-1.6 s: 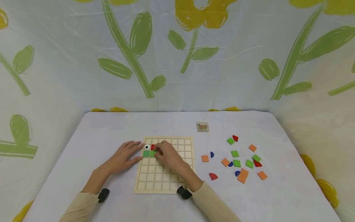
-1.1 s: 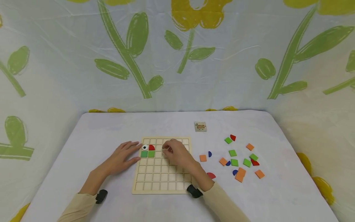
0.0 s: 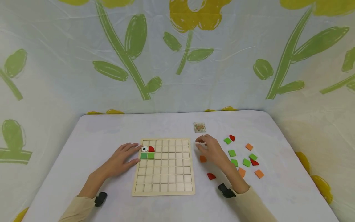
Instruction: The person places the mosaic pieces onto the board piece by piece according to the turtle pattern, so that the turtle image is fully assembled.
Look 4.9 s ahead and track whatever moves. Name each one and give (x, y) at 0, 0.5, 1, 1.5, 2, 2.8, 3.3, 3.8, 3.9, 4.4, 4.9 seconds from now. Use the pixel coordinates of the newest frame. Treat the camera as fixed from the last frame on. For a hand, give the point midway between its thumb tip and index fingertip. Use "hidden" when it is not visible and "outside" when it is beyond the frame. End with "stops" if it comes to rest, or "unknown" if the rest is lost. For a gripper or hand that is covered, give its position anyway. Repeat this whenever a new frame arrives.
green square tile: (232, 154) (232, 154) (232, 154) (233, 154) (230, 153) (216, 149) (203, 148) (186, 148) (182, 148) (167, 152) (155, 157)
right hand: (197, 145) (215, 146) (229, 153) (232, 156) (231, 153) (218, 149) (204, 149) (187, 149) (183, 149) (168, 152) (156, 157)

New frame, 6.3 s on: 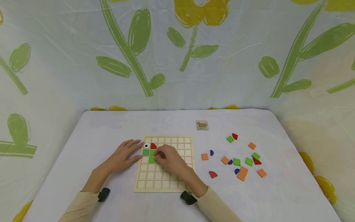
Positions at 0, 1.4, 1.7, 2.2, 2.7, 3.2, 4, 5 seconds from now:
red quarter-circle tile: (235, 136) (235, 136) (235, 136) (235, 136) (235, 136) (235, 136) (235, 137) (223, 141)
right hand: (155, 158) (201, 149) (210, 149) (224, 151) (233, 148) (237, 140) (237, 139) (223, 141)

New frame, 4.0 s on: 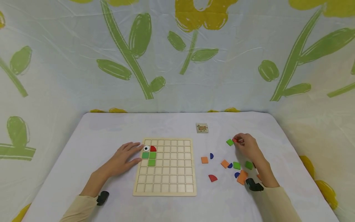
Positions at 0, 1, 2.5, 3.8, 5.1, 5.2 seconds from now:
red quarter-circle tile: (235, 141) (222, 144) (168, 156) (151, 170) stops
right hand: (237, 142) (223, 144) (169, 156) (151, 170) (186, 157) (190, 157)

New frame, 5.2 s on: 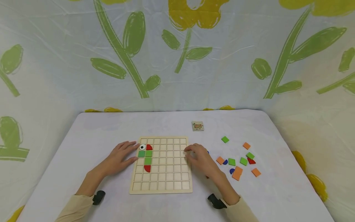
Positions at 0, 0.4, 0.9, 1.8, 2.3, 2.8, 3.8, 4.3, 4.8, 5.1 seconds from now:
orange square tile: (200, 157) (200, 157) (201, 157) (196, 155) (182, 153) (170, 155) (155, 160) stops
right hand: (186, 155) (196, 158) (199, 159) (196, 156) (183, 154) (170, 156) (155, 160) (156, 161) (161, 160) (168, 160)

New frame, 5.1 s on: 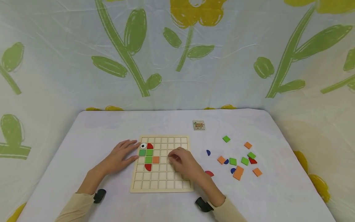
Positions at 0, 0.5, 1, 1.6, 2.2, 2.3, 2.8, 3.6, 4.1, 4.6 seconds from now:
orange square tile: (221, 160) (221, 160) (221, 160) (221, 160) (222, 161) (222, 161) (218, 158) (198, 155) (182, 155) (168, 159)
right hand: (169, 159) (186, 157) (204, 155) (219, 159) (222, 162) (222, 162) (217, 159) (198, 155) (183, 156) (169, 159)

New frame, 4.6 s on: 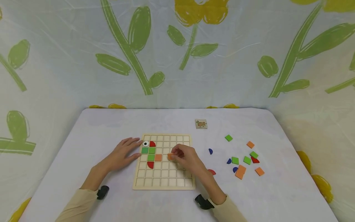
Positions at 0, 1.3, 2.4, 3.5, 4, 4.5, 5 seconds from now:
orange square tile: (171, 157) (158, 165) stops
right hand: (172, 157) (159, 166) (177, 160) (219, 160) (236, 164) (241, 170) (242, 170)

